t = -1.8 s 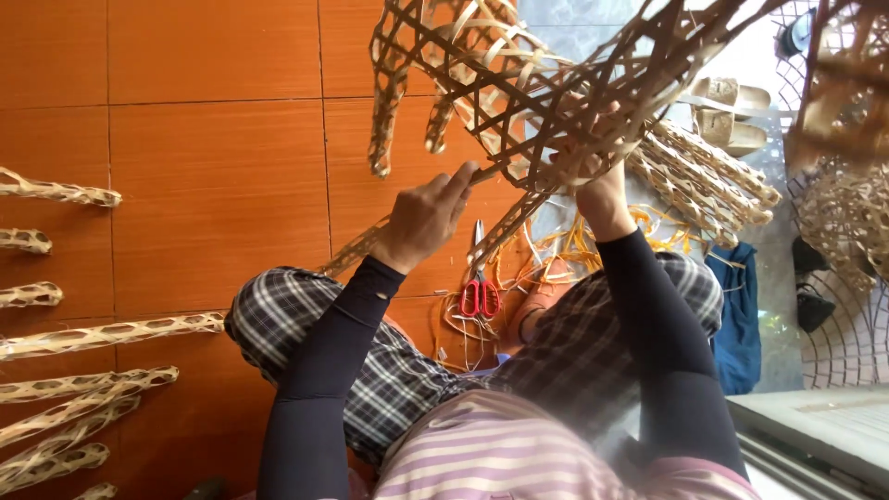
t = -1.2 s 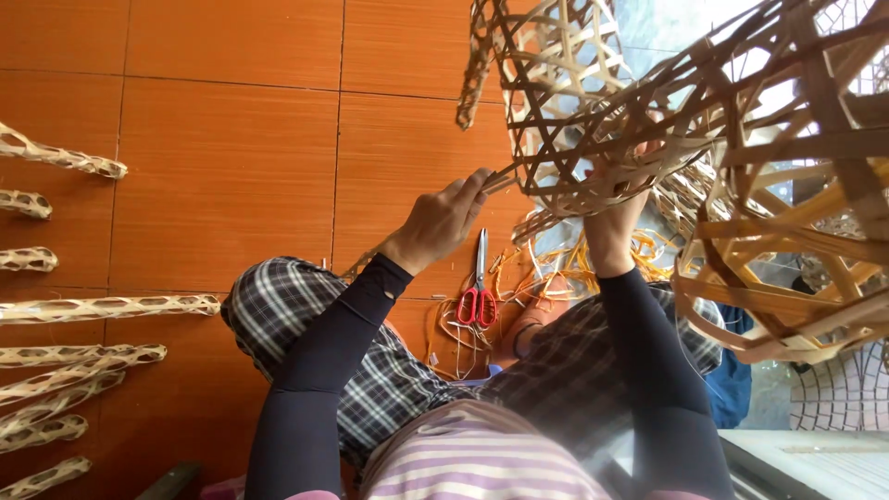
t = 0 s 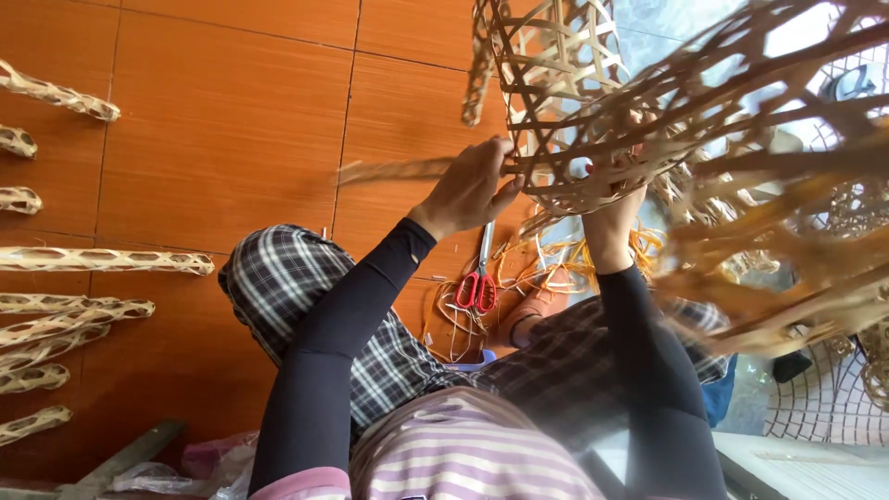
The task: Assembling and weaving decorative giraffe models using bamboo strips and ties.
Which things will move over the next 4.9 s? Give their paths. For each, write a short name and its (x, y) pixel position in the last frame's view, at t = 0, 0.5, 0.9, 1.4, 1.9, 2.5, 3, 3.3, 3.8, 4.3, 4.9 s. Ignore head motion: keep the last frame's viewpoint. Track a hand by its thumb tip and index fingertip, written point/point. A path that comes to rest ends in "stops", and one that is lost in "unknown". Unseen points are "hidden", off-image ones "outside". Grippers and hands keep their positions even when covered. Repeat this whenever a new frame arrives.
woven bamboo giraffe model: (590, 125) (582, 119) (577, 109) (582, 107) (582, 102) (582, 104) (565, 84) (544, 116) (543, 114) (548, 70) (541, 49)
left hand: (523, 176)/(506, 155) (522, 171)/(512, 154) (511, 163)/(512, 143) (518, 164)/(496, 174) (517, 171)/(513, 175) (513, 167)/(513, 172) (490, 144)/(497, 145) (479, 117)/(496, 118) (475, 111)/(491, 134) (467, 97)/(473, 131) (455, 110)/(454, 143)
right hand: (601, 156)/(638, 131) (610, 152)/(631, 133) (626, 139)/(642, 118) (592, 152)/(607, 125) (588, 154)/(593, 145) (599, 141)/(615, 121) (579, 167)/(585, 154) (534, 192)/(539, 175) (526, 170)/(529, 141) (531, 183)/(532, 158) (594, 122)/(595, 117)

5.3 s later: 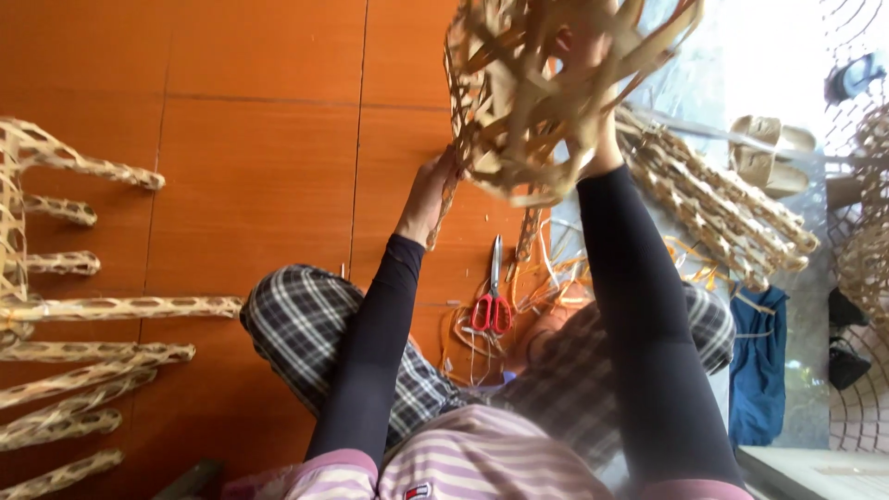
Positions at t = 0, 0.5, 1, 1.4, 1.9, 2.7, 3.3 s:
woven bamboo giraffe model: (514, 97) (523, 115) (518, 97) (522, 96) (520, 109) (351, 145) (372, 128)
thin white tie strip: hidden hidden hidden hidden hidden (559, 223) (475, 215)
left hand: (449, 144)/(459, 174) (444, 135)/(461, 159) (450, 138)/(471, 132) (456, 146)/(456, 176) (453, 147)/(474, 164) (383, 169)/(390, 166) (424, 177)/(430, 173)
right hand: (579, 76)/(565, 75) (587, 91)/(559, 102) (581, 87)/(563, 81) (564, 70)/(562, 42) (558, 132)/(562, 105) (539, 251)/(541, 242) (471, 204)/(468, 207)

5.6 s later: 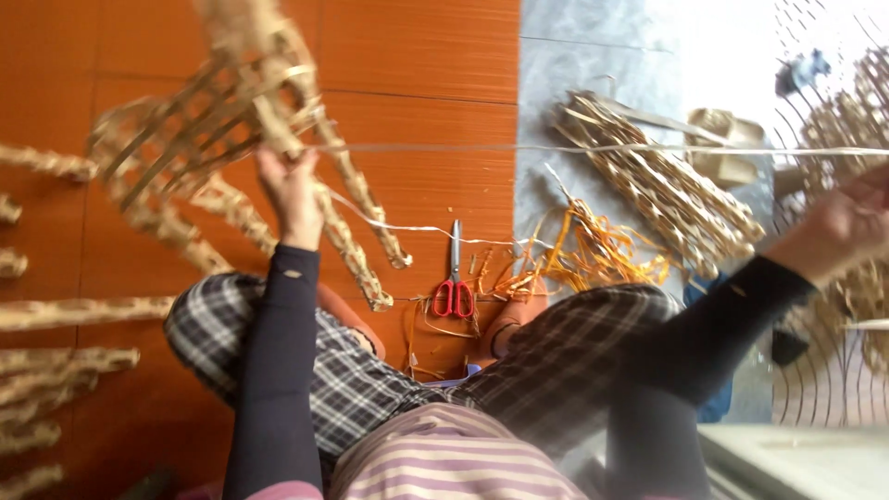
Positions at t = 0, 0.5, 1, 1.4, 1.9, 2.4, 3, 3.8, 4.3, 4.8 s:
woven bamboo giraffe model: (229, 118) (185, 122) (243, 118) (381, 159) (378, 157) (382, 159) (398, 165) (408, 173) (406, 174) (396, 175)
thin white tie strip: (542, 149) (580, 204) (451, 244) (482, 271) (436, 215) (443, 209) (442, 223) (441, 236) (437, 243) (427, 237)
left hand: (312, 150)/(290, 131) (264, 163)/(232, 144) (323, 178)/(300, 161) (419, 219)/(412, 211) (406, 201)/(416, 200) (419, 210)/(429, 205) (430, 224)/(439, 211) (412, 220)/(417, 222) (403, 227)/(398, 235) (426, 230)/(419, 231)
right hand: outside outside outside (533, 184)/(528, 178) (448, 219)/(454, 225) (448, 214)/(450, 198) (442, 213)/(440, 221) (443, 228)/(439, 228) (441, 229)/(447, 227) (427, 235)/(428, 240)

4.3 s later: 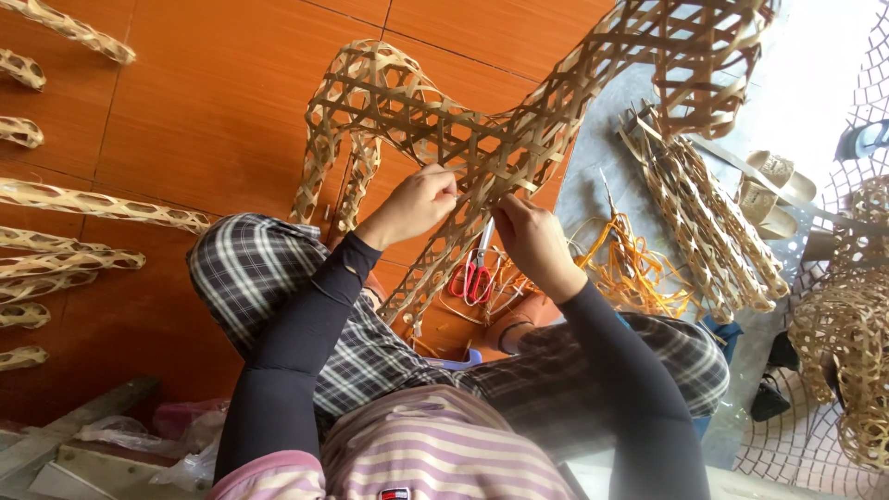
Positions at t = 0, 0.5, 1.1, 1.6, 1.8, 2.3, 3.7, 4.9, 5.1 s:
woven bamboo giraffe model: (472, 142) (468, 142) (471, 139) (470, 138) (474, 142) (482, 139) (503, 143) (496, 149) (494, 148)
thin white tie strip: (483, 222) (481, 215) (484, 204) (486, 193) (483, 198) (467, 212) (497, 209) (483, 186) (482, 195)
left hand: (450, 196)/(443, 202) (480, 207)/(472, 206) (485, 203)/(479, 199) (478, 185)/(475, 186) (472, 187)/(476, 187) (471, 191)/(459, 200) (490, 201)/(484, 201) (479, 193)/(474, 161) (475, 190)/(474, 165)
right hand: (496, 211)/(502, 211) (485, 215)/(482, 219) (491, 202)/(489, 191) (488, 203)/(486, 183) (486, 204)/(484, 194) (504, 200)/(506, 196) (505, 200)/(504, 195) (483, 207)/(488, 195) (485, 200)/(483, 194)

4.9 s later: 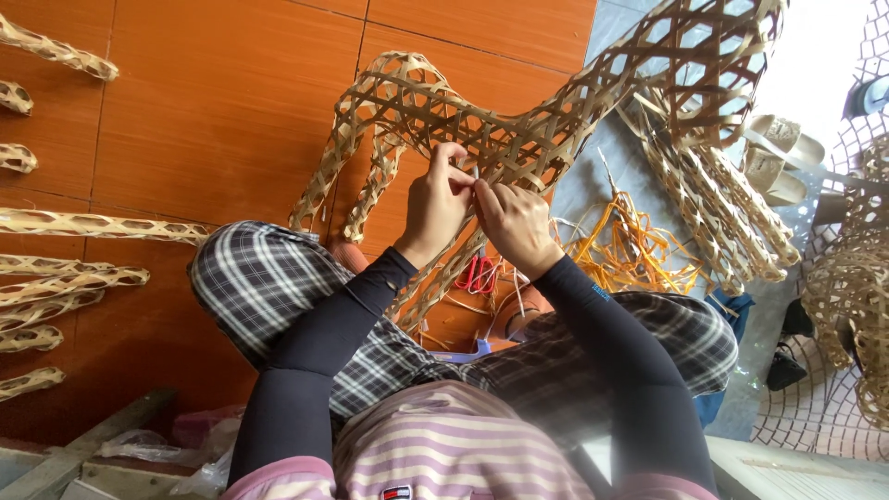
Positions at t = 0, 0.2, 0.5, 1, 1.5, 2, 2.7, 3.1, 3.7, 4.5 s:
woven bamboo giraffe model: (486, 139) (485, 138) (486, 143) (490, 143) (486, 132) (442, 41) (418, 60) (420, 60) (434, 71) (432, 60)
red-handled scissors: (479, 269) (479, 269) (479, 269) (479, 269) (479, 269) (479, 269) (490, 233) (536, 209) (502, 289) (445, 223)
thin white tie strip: (475, 178) (475, 187) (477, 196) (491, 209) (463, 192) (434, 193) (432, 207) (458, 205) (461, 230) (455, 219)
left hand: (472, 185)/(465, 153) (468, 182)/(465, 157) (462, 191)/(466, 184) (461, 193)/(466, 194) (456, 155)/(457, 198) (411, 96)/(430, 102) (414, 137)/(415, 153) (446, 160)/(446, 161) (444, 166)/(446, 172) (448, 168)/(455, 182)
right hand: (477, 199)/(481, 187) (478, 192)/(476, 186) (483, 197)/(474, 193) (505, 177)/(506, 177) (462, 221)/(450, 206) (488, 216)/(488, 219) (488, 234)/(508, 230) (556, 198)/(538, 199) (525, 274)/(523, 265) (479, 211)/(478, 193)

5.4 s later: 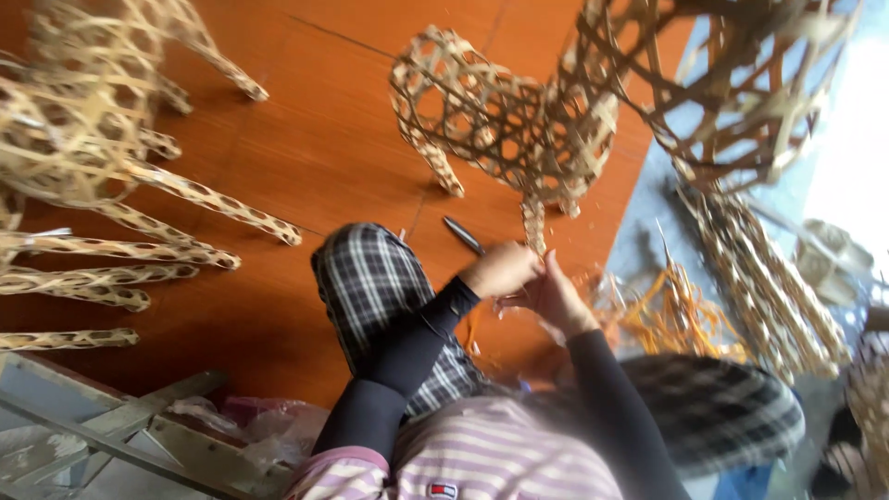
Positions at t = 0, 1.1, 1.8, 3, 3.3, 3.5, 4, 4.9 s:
red-handled scissors: (475, 246) (472, 286) stops
thin white tie strip: (549, 326) (623, 301) (623, 301) (623, 301) (615, 289) (620, 210) (581, 223) (594, 199)
left hand: (535, 273)/(529, 275) (550, 185)/(532, 163) (546, 186)/(533, 161) (570, 173)/(574, 175) (568, 172)/(574, 178) (565, 171)/(570, 176) stops
right hand: (536, 264)/(507, 274) (533, 225)/(552, 226) (530, 227)/(539, 232) (522, 230)/(530, 226) (540, 244)/(554, 239) (597, 244)/(602, 232) (591, 230)/(589, 223) (603, 204)/(604, 200)

